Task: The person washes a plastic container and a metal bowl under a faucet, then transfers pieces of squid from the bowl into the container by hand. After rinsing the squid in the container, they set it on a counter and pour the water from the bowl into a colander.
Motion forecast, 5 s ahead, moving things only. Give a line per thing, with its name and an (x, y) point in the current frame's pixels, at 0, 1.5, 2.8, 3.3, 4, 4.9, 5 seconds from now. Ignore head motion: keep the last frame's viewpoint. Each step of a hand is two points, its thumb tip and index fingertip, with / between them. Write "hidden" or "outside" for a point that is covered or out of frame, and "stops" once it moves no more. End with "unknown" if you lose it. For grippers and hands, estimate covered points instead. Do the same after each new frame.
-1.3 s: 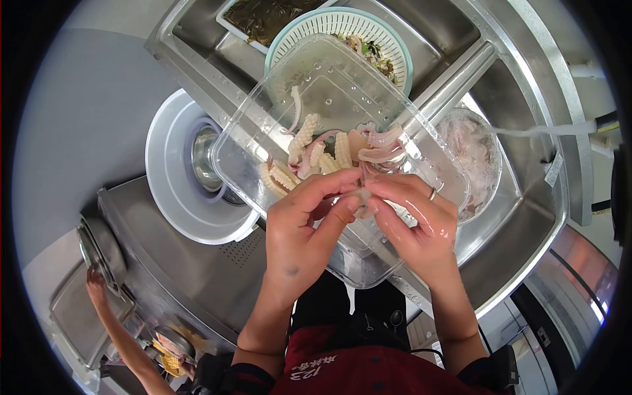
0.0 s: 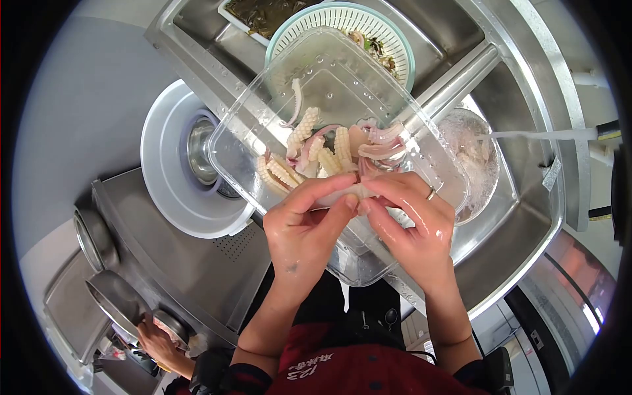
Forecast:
handful of squid pieces: hidden hidden (448, 186) (471, 189) (476, 222) (362, 170) (362, 170)
left hand: (350, 199)/(348, 175) (283, 150)/(278, 126) (438, 157)/(422, 154) (464, 167)/(463, 163) (435, 214)/(446, 177) (288, 149)/(286, 124) (292, 158)/(294, 136)
right hand: (375, 203)/(370, 179) (384, 154)/(382, 129) (470, 169)/(457, 168) (481, 183)/(475, 175) (495, 219)/(479, 185) (419, 199)/(420, 176) (386, 196)/(385, 175)

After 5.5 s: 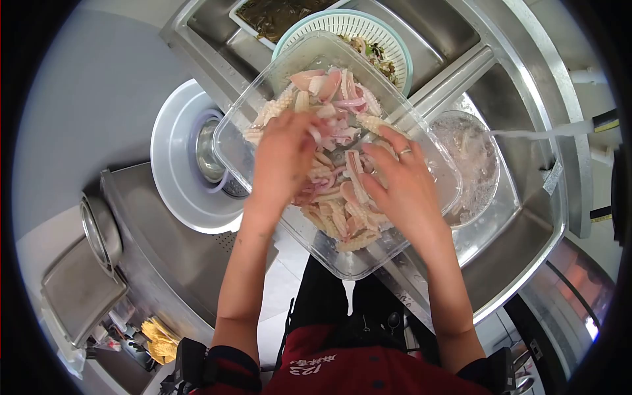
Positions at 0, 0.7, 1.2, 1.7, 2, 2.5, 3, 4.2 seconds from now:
thin translucent squid piece: hidden hidden (372, 31) (357, 117) (360, 125) hidden hidden hidden
left hand: (314, 136)/(317, 114) (278, 128)/(278, 118) (300, 135)/(290, 92) (370, 128)/(369, 113) (364, 128)/(370, 124) (309, 131)/(309, 115) (307, 161)/(316, 140) (505, 231)/(504, 215)
right hand: (374, 174)/(374, 153) (328, 139)/(323, 130) (411, 3)/(401, 5) (389, 66)/(375, 80) (381, 77)/(368, 89) (399, 44)/(407, 30) (375, 227)/(361, 198) (481, 196)/(482, 189)

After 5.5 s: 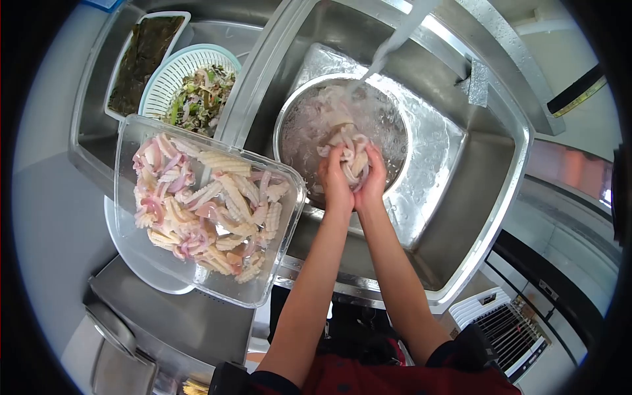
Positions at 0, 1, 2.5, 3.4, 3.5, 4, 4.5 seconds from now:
handful of squid pieces: (352, 156) (159, 231) hidden hidden hidden hidden hidden
handful of squid pieces: hidden hidden (338, 158) (179, 226) (182, 226) hidden hidden
left hand: (338, 146)/(343, 143) (119, 227)/(120, 209) (327, 149)/(327, 149) (169, 239)/(170, 222) (157, 234)/(156, 215) (128, 226)/(128, 208) (192, 248)/(185, 231)
right hand: (368, 146)/(360, 140) (208, 227)/(190, 203) (341, 150)/(330, 153) (198, 253)/(185, 231) (218, 226)/(200, 207) (219, 241)/(199, 228) (207, 251)/(203, 242)

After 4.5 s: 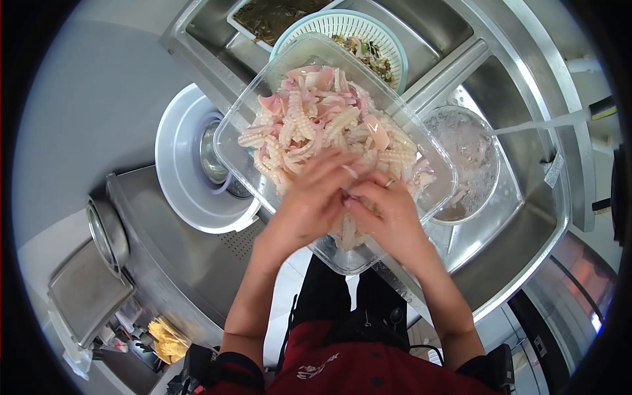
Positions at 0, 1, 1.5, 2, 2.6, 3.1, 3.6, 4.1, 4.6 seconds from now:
left hand: (344, 192)/(356, 171) (295, 150)/(291, 133) (282, 116)/(282, 90) (371, 167)/(371, 179) (366, 14)/outside (436, 27)/(453, 2) (467, 144)/(469, 122) (455, 158)/(450, 148) (438, 156)/(439, 158)
right hand: (357, 201)/(359, 192) (354, 86)/(357, 78) (370, 177)/(376, 173) (521, 182)/(517, 179) (472, 159)/(479, 156) (437, 144)/(447, 142) (441, 184)/(445, 177) (457, 173)/(467, 163) (458, 170)/(450, 164)

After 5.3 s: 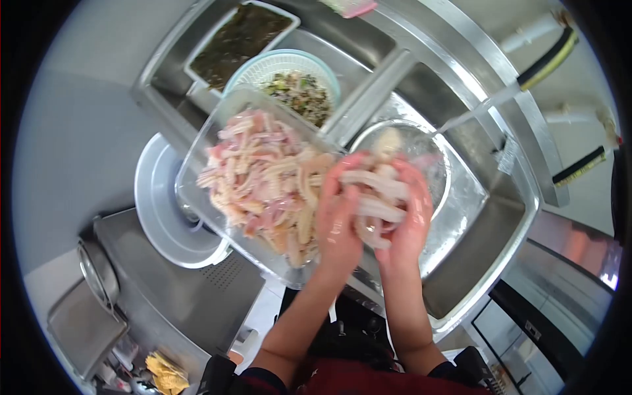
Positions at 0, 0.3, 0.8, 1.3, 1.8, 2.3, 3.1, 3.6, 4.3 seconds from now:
handful of squid pieces: (377, 196) (270, 186) hidden hidden hidden hidden hidden hidden hidden
left hand: (351, 187)/(359, 159) (218, 190)/(221, 170) (198, 155)/(208, 145) (192, 157)/(192, 144) (273, 208)/(277, 199) (408, 240)/(409, 214) (406, 271)/(411, 253) (232, 256)/(239, 245) (219, 241)/(225, 231)
right hand: (409, 177)/(397, 162) (319, 180)/(311, 168) (302, 217)/(291, 198) (438, 184)/(430, 177) (316, 79)/(311, 68) (475, 162)/(468, 155) (406, 61)/(401, 40) (297, 88)/(298, 88) (306, 84)/(306, 84)

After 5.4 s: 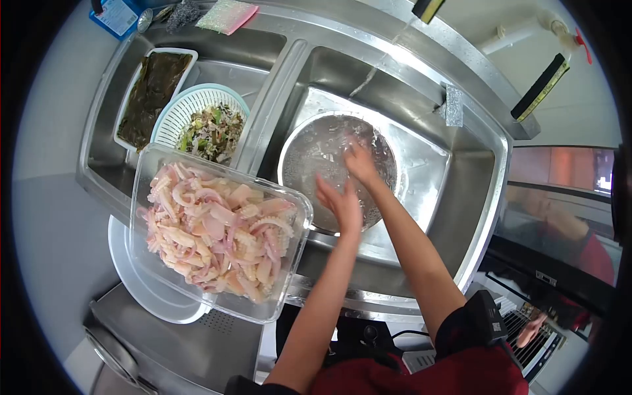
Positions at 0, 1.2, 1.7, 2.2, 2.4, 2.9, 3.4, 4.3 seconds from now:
handful of squid pieces: hidden (277, 210) (193, 248) hidden hidden hidden hidden hidden
handful of squid pieces: hidden hidden hidden hidden hidden hidden (332, 200) (205, 269)
left hand: (347, 180)/(320, 174) (214, 246)/(222, 194) (155, 266)/(148, 242) (134, 230)/(130, 216) (135, 252)/(136, 237) (332, 192)/(320, 172) (326, 181)/(330, 182) (157, 280)/(161, 249)
right hand: (346, 149)/(348, 135) (341, 171)/(287, 148) (221, 235)/(213, 217) (374, 179)/(363, 169) (393, 166)/(390, 158) (347, 192)/(353, 179) (336, 183)/(328, 183) (231, 254)/(225, 240)

